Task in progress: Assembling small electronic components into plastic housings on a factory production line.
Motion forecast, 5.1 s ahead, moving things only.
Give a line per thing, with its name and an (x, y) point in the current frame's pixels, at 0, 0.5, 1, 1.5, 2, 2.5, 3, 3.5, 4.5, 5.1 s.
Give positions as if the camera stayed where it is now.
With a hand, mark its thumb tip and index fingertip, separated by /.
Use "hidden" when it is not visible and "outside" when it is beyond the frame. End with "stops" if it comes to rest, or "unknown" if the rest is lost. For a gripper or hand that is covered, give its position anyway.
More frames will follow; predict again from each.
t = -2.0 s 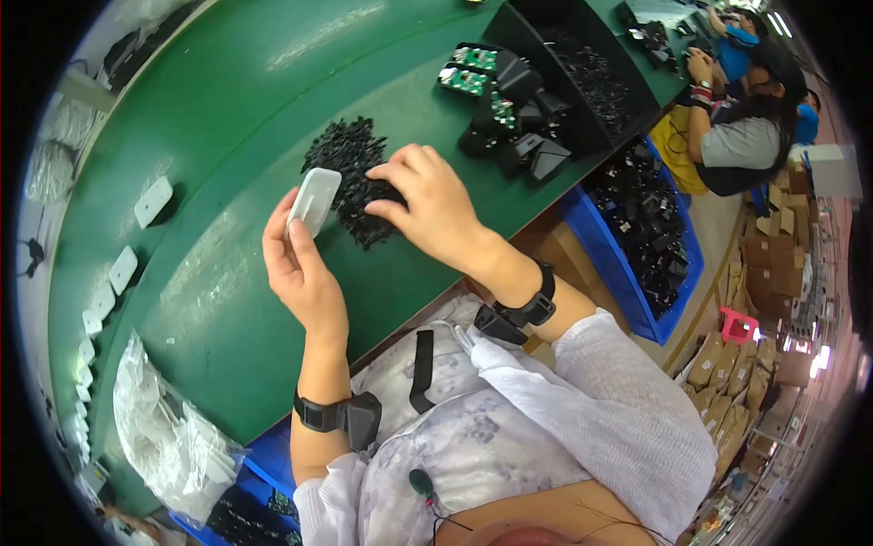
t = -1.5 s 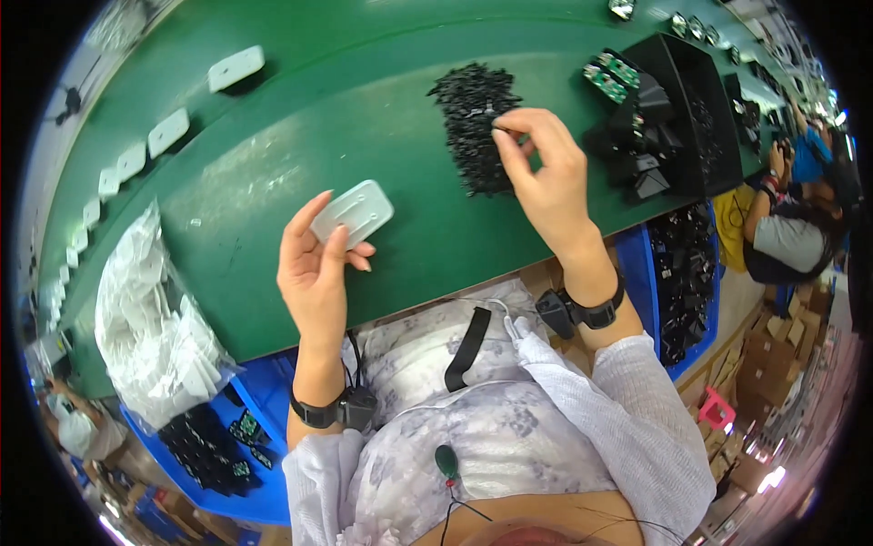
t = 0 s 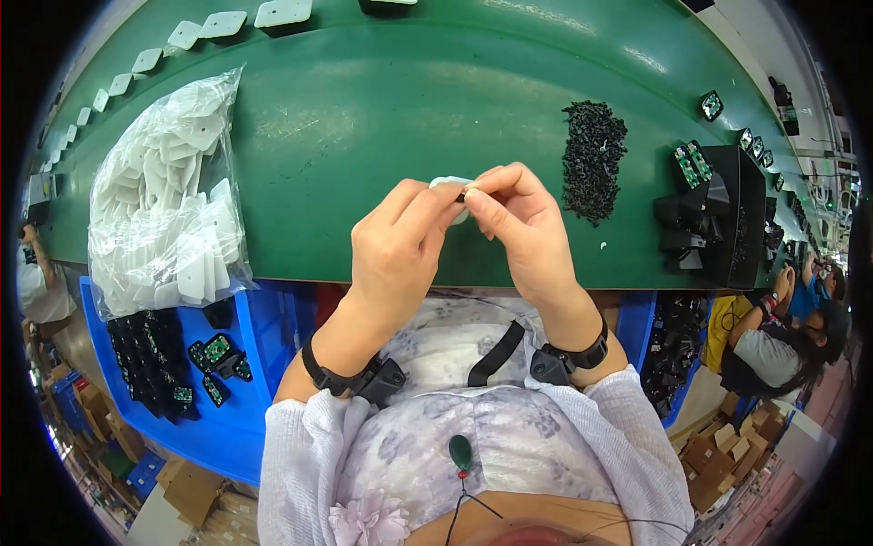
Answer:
white plastic cover: (452, 191) (463, 191) (474, 194) (472, 216) (419, 192) (371, 167) (412, 171) (422, 165) (448, 152) (481, 5)
black housing with circuit board: hidden hidden hidden hidden (731, 206) (721, 190) (452, 159) (413, 175) (422, 140) (473, 9)
small black plastic button: (461, 197) (457, 197) (461, 207) (458, 223) hidden hidden hidden hidden hidden hidden
left hand: (446, 201)/(453, 188) (445, 209)/(448, 183) (455, 212)/(453, 201) (451, 228)/(450, 222) (383, 160)/(397, 155) (374, 182)/(344, 137) (375, 194)/(387, 142) (371, 198)/(407, 161) (430, 181)/(434, 166) (217, 146)/(207, 156)
right hand: (474, 198)/(472, 188) (468, 208)/(479, 199) (473, 205)/(485, 212) (469, 230)/(483, 215) (549, 196)/(572, 171) (719, 179)/(735, 178) (477, 179)/(467, 132) (444, 192)/(426, 155) (446, 144)/(459, 101) outside

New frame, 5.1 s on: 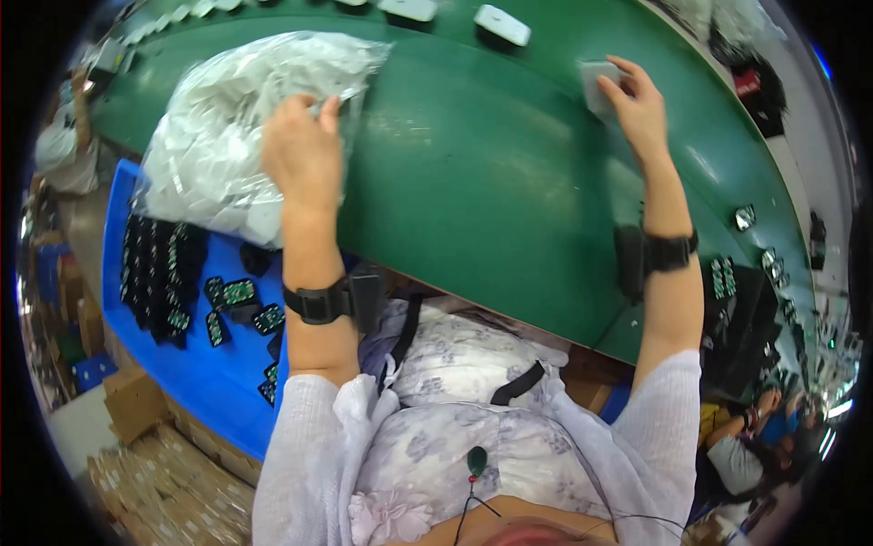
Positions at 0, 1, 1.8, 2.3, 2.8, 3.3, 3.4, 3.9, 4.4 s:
white plastic cover: (602, 87) (556, 56) stops
white plastic cover: hidden (332, 106) (477, 219) (525, 223) (560, 238) (528, 230) (530, 236) (522, 215) (513, 221)
black housing with circuit board: (597, 90) (544, 66) stops
small black plastic button: hidden hidden (631, 255) (671, 249) (573, 226) (538, 226) (537, 234) (516, 221) (504, 232)
left hand: (334, 106)/(317, 110) (345, 130)/(337, 112) (487, 212)/(493, 196) (507, 217)/(522, 206) (554, 236)/(562, 217) (522, 233)/(527, 225) (519, 238)/(529, 231) (509, 227)/(514, 203) (510, 233)/(511, 227)
right hand: (599, 76)/(608, 61) (656, 153)/(665, 142) (642, 262)/(648, 265) (675, 255)/(677, 257) (581, 233)/(584, 211) (540, 236)/(544, 231) (541, 243)/(545, 237) (537, 231)/(544, 232) (518, 237)/(529, 233)

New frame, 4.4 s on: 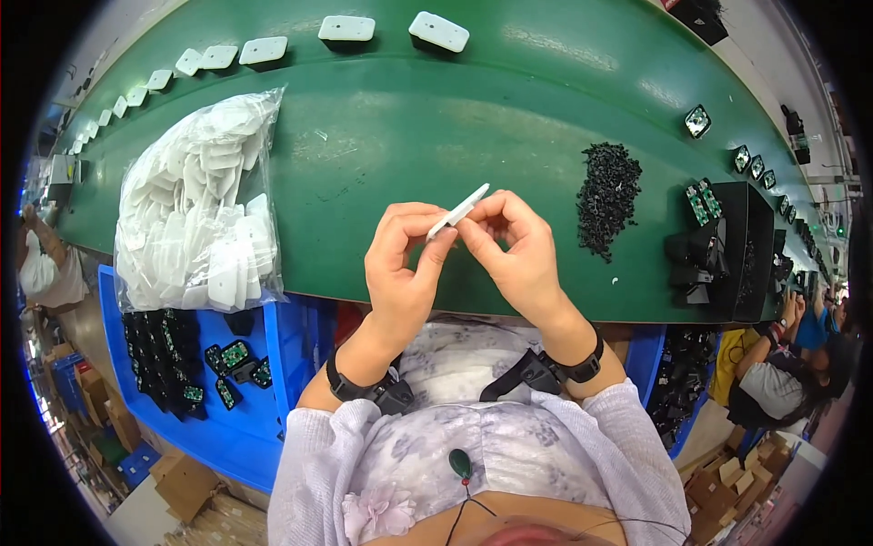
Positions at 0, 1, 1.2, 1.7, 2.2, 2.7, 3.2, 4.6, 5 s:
white plastic cover: (458, 212) (402, 191) (402, 191) (422, 182) hidden hidden hidden (472, 233) (445, 243)
black housing with circuit board: hidden (709, 194) (702, 192) (503, 151) (425, 186) (429, 186) (431, 183) (543, 183) (563, 184)
small black plastic button: (452, 225) (399, 183) (399, 183) (428, 178) hidden hidden hidden hidden (449, 251)
left hand: (446, 229)/(445, 222) (388, 166)/(383, 153) (402, 191)/(375, 158) (398, 209)/(399, 160) (379, 201)/(394, 159) (383, 217)/(413, 177) (397, 210)/(413, 169) (454, 260)/(506, 237) (407, 237)/(448, 215)
right hand: (458, 229)/(468, 222) (672, 212)/(694, 191) (679, 203)/(695, 185) (507, 149)/(509, 124) (461, 197)/(435, 167) (465, 195)/(429, 175) (464, 190)/(430, 168) (549, 190)/(553, 153) (593, 190)/(569, 165)

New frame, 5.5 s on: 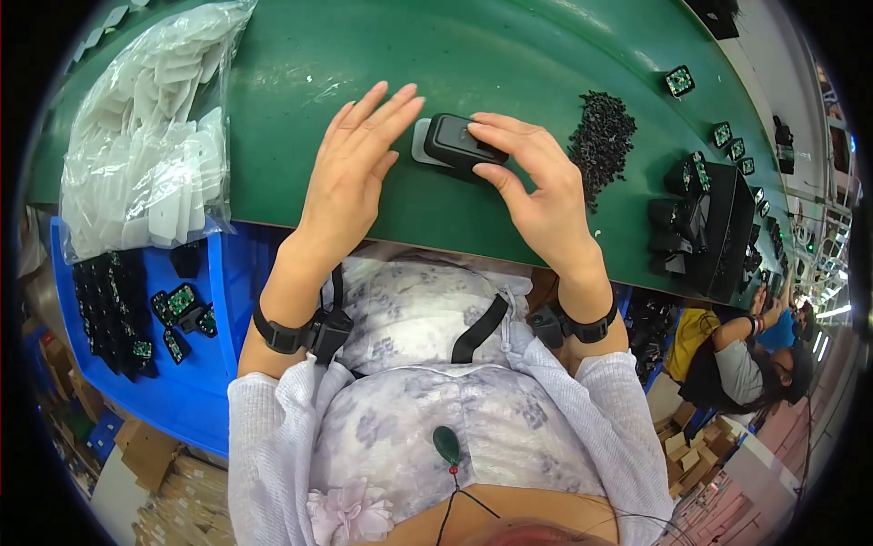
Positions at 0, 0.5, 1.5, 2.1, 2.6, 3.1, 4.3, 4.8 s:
white plastic cover: (426, 142) (434, 136) (458, 120) outside outside outside stops
white plastic cover: hidden hidden hidden hidden hidden (127, 97) (424, 128) (448, 133)
black housing with circuit board: (464, 143) (440, 147) (438, 96) outside outside outside stops
left hand: (389, 152)/(423, 105) (390, 166)/(433, 128) (445, 134)/(445, 129) (287, 69)/(264, 39) (155, 121)/(143, 122) (125, 117)/(122, 116) (409, 135)/(428, 88) (404, 131)/(392, 105)
right hand: (487, 167)/(478, 129) (476, 169)/(452, 138) (470, 108)/(465, 62) outside outside outside (577, 103)/(581, 94) (594, 97)/(597, 91)

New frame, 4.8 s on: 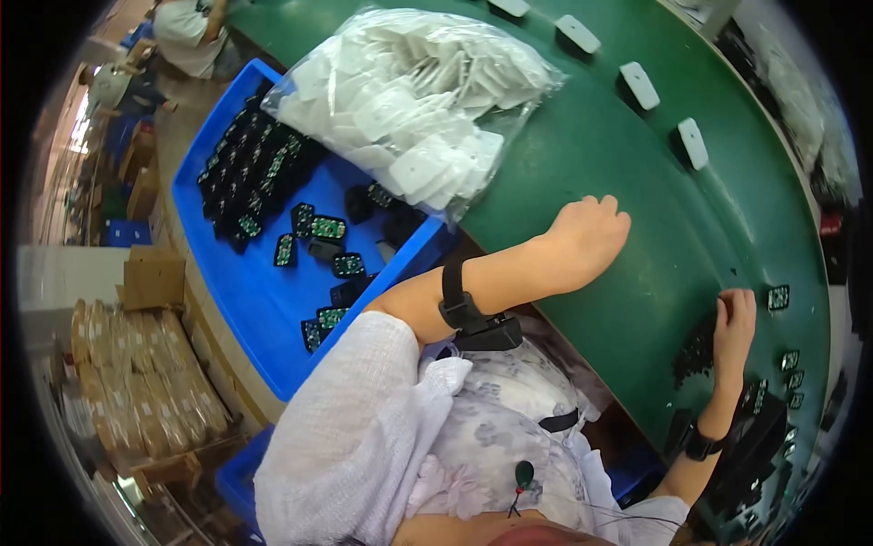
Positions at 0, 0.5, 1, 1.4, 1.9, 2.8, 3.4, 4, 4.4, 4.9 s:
white plastic cover: (631, 273) (649, 289) (622, 281) (624, 267) (619, 275) (582, 228) (600, 243) hidden hidden hidden
black housing with circuit board: (777, 296) (777, 296) (777, 296) (777, 296) (777, 296) (766, 279) (674, 271) (615, 256) stops
small black plastic button: hidden (661, 284) (629, 282) (626, 281) (614, 279) (594, 223) (614, 245) hidden hidden hidden
left hand: (601, 251)/(606, 228) (647, 285)/(657, 275) (620, 284)/(634, 274) (611, 276)/(620, 262) (612, 280)/(614, 276) (600, 202)/(603, 204) (582, 252)/(612, 219) (578, 238)/(619, 232) stops
right hand: (722, 300)/(726, 296) (666, 286)/(665, 295) (634, 291)/(636, 285) (632, 292)/(638, 291) (619, 288)/(629, 292) (783, 259)/(793, 267) (688, 285)/(703, 258) (625, 278)/(630, 244) stops

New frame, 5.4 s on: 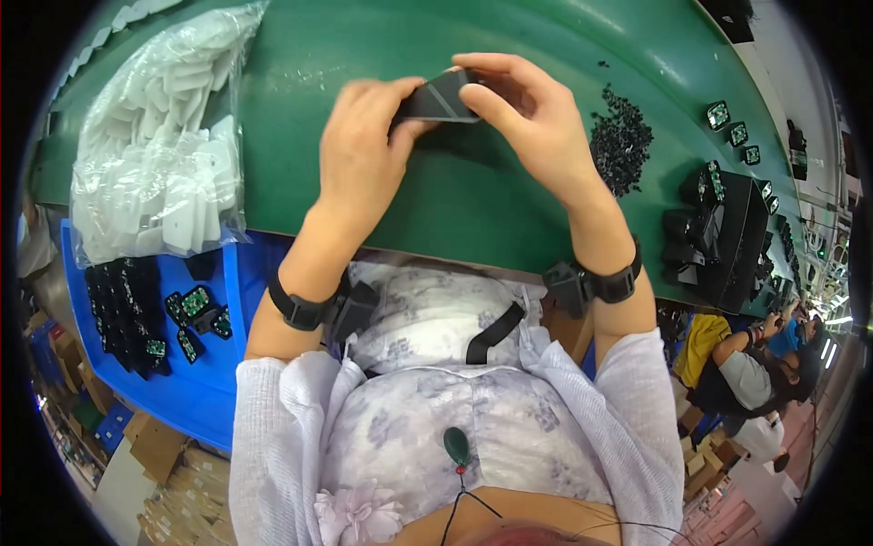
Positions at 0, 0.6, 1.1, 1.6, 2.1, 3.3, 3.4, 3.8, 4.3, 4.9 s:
white plastic cover: (443, 119) (450, 114) outside outside outside stops
white plastic cover: hidden hidden hidden hidden (122, 127) (487, 166) (468, 161) (479, 160) (476, 145) (472, 177)
black housing with circuit board: (442, 98) (430, 88) outside outside outside stops
small black plastic button: hidden hidden hidden hidden hidden (497, 149) (474, 148) (487, 145) (465, 158) hidden
left hand: (418, 118)/(413, 83) (442, 133)/(433, 125) (192, 103)/(178, 87) (157, 127)/(145, 130) (114, 146)/(107, 148) (470, 154)/(491, 136) (459, 154)/(477, 139) (461, 161)/(461, 115) (465, 171)/(465, 156) (452, 186)/(458, 175)
right hand: (463, 101)/(459, 62) (453, 110)/(459, 57) outside outside outside (505, 155)/(505, 140) (493, 157)/(494, 144) (505, 154)/(508, 147) (481, 167)/(487, 162) (479, 185)/(494, 180)

